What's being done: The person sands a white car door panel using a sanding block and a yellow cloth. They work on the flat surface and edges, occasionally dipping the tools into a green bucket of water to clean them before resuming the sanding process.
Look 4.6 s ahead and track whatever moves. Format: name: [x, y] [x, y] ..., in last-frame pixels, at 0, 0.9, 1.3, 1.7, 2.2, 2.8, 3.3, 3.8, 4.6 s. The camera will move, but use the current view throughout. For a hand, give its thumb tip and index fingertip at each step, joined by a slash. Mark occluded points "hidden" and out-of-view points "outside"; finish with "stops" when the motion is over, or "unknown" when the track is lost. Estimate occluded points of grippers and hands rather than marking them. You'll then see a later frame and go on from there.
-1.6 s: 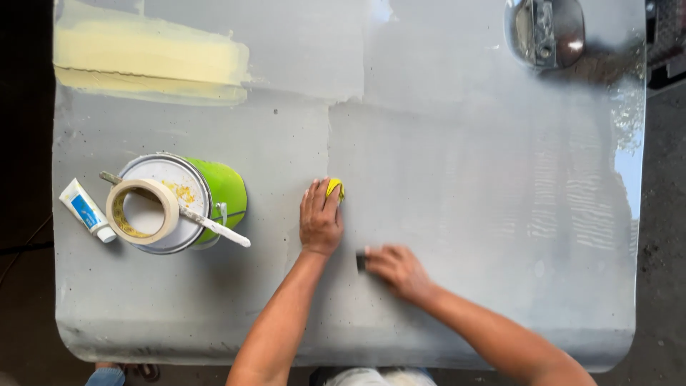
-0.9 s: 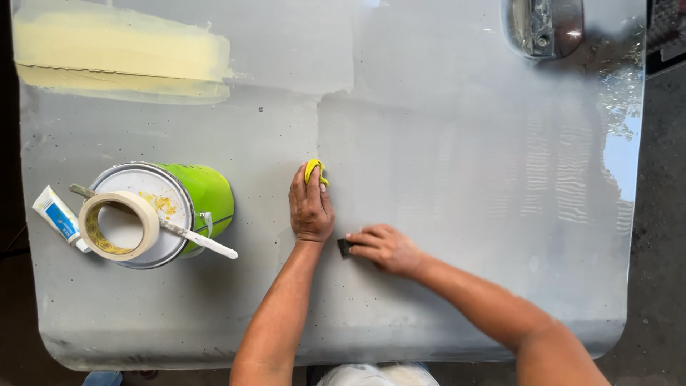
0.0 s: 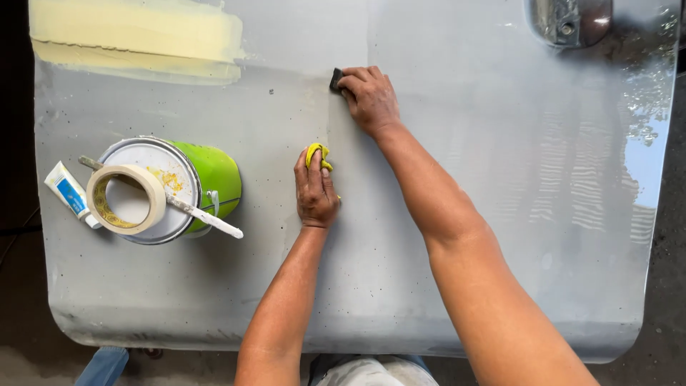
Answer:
yellow cloth: [317, 155] [321, 158] [326, 157] [328, 159] [334, 218] [348, 211] [357, 204] [357, 206] [360, 213]
black sanding block: [338, 80] [367, 289] [375, 98] [350, 307] [345, 244] [402, 127] [517, 131] [430, 117] [504, 157]
left hand: [322, 169]/[318, 149] [327, 170]/[323, 151] [330, 172]/[327, 152] [331, 170]/[328, 151] [330, 243]/[334, 224] [349, 233]/[349, 213] [355, 229]/[359, 209] [356, 231]/[361, 211] [354, 242]/[360, 224]
right hand: [343, 98]/[339, 91] [385, 296]/[377, 294] [385, 113]/[378, 106] [370, 297]/[357, 292] [362, 260]/[351, 250] [404, 143]/[401, 133] [505, 140]/[514, 132] [434, 136]/[430, 122] [493, 167]/[503, 157]

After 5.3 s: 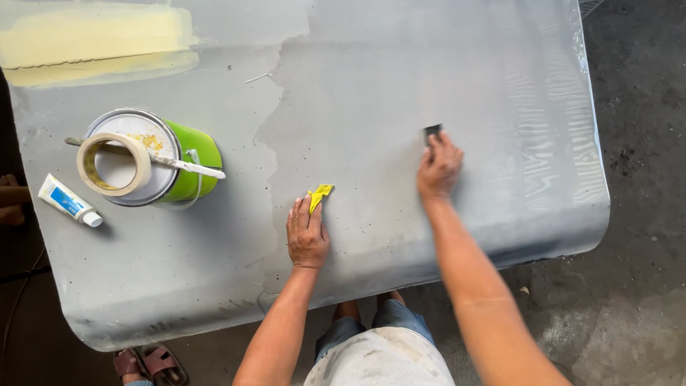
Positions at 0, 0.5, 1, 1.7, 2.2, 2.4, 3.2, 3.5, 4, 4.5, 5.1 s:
yellow cloth: [319, 195] [320, 196] [303, 209] [306, 208] [311, 206] [298, 214] [296, 222] [300, 221] stops
black sanding block: [432, 133] [488, 149] [337, 228] [345, 235] [369, 220] [319, 251] [417, 216] [386, 227] [472, 207] [487, 182] [456, 154]
left hand: [317, 218]/[318, 200] [319, 222]/[320, 204] [308, 227]/[304, 209] [309, 230]/[306, 212] [311, 228]/[310, 212] [301, 236]/[299, 219] [305, 243]/[302, 227] [308, 242]/[303, 226] [307, 241]/[303, 226] [306, 241]/[303, 225] [307, 235]/[301, 218]
right hand: [429, 149]/[433, 137] [478, 160]/[480, 153] [351, 242]/[340, 233] [362, 247]/[349, 238] [379, 233]/[371, 222] [337, 262]/[327, 254] [421, 224]/[412, 216] [390, 242]/[385, 232] [470, 217]/[471, 209] [482, 194]/[485, 186] [452, 168]/[457, 159]

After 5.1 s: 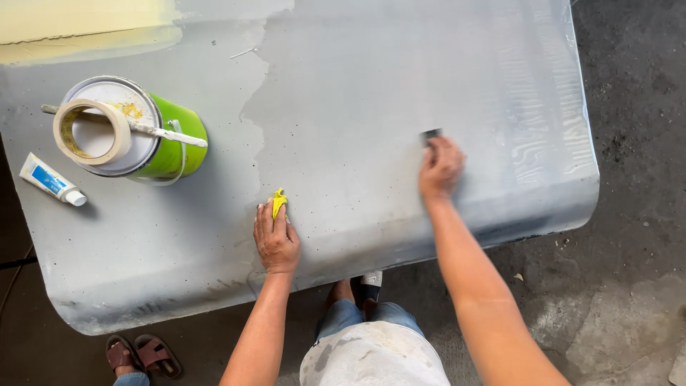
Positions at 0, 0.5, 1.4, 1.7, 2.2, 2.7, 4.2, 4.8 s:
yellow cloth: [279, 202] [277, 196] [273, 192] [275, 192] [278, 189] [277, 190] [359, 188] [306, 104]
black sanding block: [431, 136] [306, 161] [286, 164] [280, 138] [309, 215] [318, 230] [462, 184] [476, 190]
left hand: [285, 221]/[280, 204] [284, 212]/[276, 195] [282, 208]/[275, 192] [284, 208]/[275, 192] [287, 208]/[280, 190] [287, 210]/[279, 192] [363, 213]/[367, 192] [314, 120]/[306, 101]
right hand: [428, 150]/[432, 141] [325, 174]/[312, 168] [306, 175]/[295, 171] [303, 146]/[286, 142] [327, 215]/[313, 214] [335, 233]/[322, 228] [459, 197]/[461, 189] [472, 202]/[478, 191]

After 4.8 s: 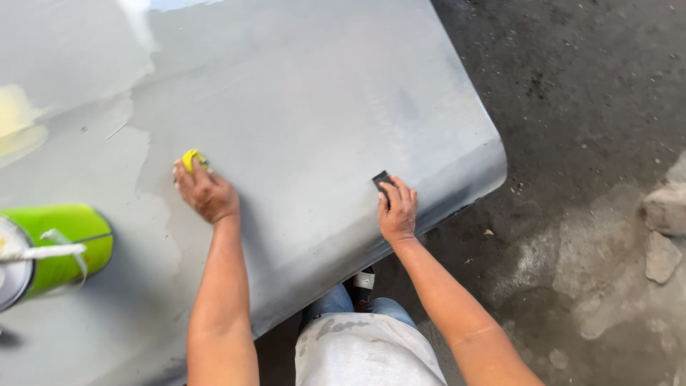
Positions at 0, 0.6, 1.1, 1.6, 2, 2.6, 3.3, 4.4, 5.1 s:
yellow cloth: [194, 160] [365, 149] [329, 153] [425, 84] [438, 72] [471, 52] outside hidden outside
black sanding block: [383, 182] [418, 179] [468, 158] [510, 103] [516, 30] outside outside outside outside
left hand: [209, 172]/[193, 157] [356, 171]/[363, 151] [348, 167]/[335, 155] [434, 100]/[424, 85] [449, 95]/[443, 81] [478, 59]/[469, 51] outside outside outside
right hand: [383, 194]/[384, 182] [422, 190]/[422, 180] [468, 165]/[465, 159] [514, 105]/[509, 100] [519, 28]/[514, 27] outside outside outside outside

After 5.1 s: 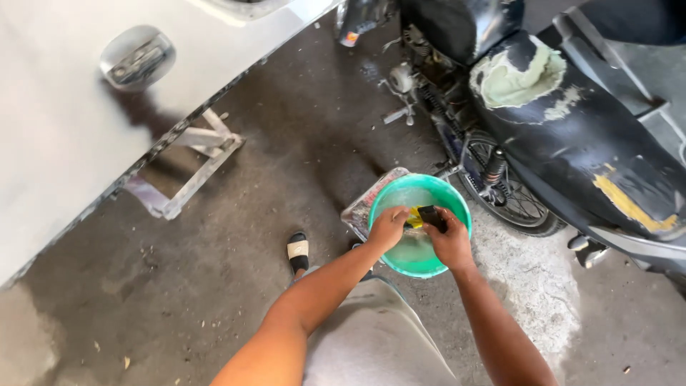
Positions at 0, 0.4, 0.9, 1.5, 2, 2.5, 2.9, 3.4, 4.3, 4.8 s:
yellow cloth: [414, 217] [415, 217] [409, 224] [434, 216] [429, 238] [250, 136] [154, 132] [174, 95] [200, 38] [98, 97]
black sanding block: [431, 217] [414, 225] [426, 223] [448, 227] [444, 239] [312, 149] [251, 117] [232, 67] [209, 61] [172, 29]
dark gray sandpaper piece: hidden [400, 240] [400, 240] [423, 216] [420, 220] [221, 138] [163, 148] [185, 101] [172, 63] [120, 111]
left hand: [406, 210]/[406, 209] [382, 228]/[382, 227] [392, 214]/[390, 213] [442, 213]/[435, 226] [436, 226]/[431, 228] [237, 132]/[231, 141] [175, 149]/[138, 144] [190, 98]/[164, 90] [202, 55]/[200, 45] [123, 109]/[102, 103]
right hand: [425, 225]/[433, 209] [412, 232]/[417, 217] [421, 234]/[423, 219] [442, 228]/[444, 219] [439, 233]/[440, 224] [306, 153]/[305, 143] [245, 127]/[250, 108] [231, 73]/[232, 58] [222, 65]/[212, 60] [187, 49]/[171, 39]

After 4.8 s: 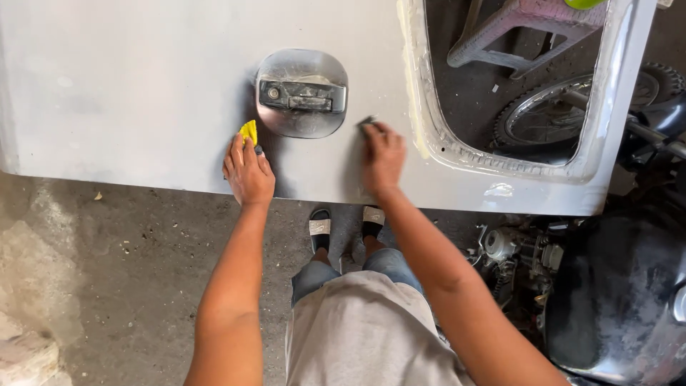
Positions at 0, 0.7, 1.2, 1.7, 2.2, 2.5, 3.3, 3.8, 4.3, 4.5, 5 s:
yellow cloth: [249, 132] [254, 133] [258, 134] [293, 149] [299, 148] [306, 146] [305, 139] [307, 139] stops
black sanding block: [367, 124] [312, 152] [348, 165] [392, 174] [441, 170] [355, 157] [323, 174] [319, 136] [326, 142] [321, 76] [326, 120]
dark gray sandpaper piece: [258, 151] [263, 152] [267, 155] [301, 168] [307, 167] [293, 170] [287, 159] [285, 154] stops
left hand: [263, 156]/[248, 140] [271, 156]/[256, 140] [275, 158]/[260, 142] [306, 175]/[295, 154] [312, 171]/[303, 149] [315, 172]/[309, 150] [313, 162]/[307, 142] stops
right hand: [365, 150]/[358, 134] [328, 167]/[315, 154] [356, 180]/[349, 166] [393, 187]/[390, 176] [425, 178]/[421, 167] [361, 175]/[357, 165] [340, 175]/[327, 164] [336, 157]/[318, 140] [351, 146]/[330, 137] [347, 90]/[325, 77] [350, 129]/[330, 120]

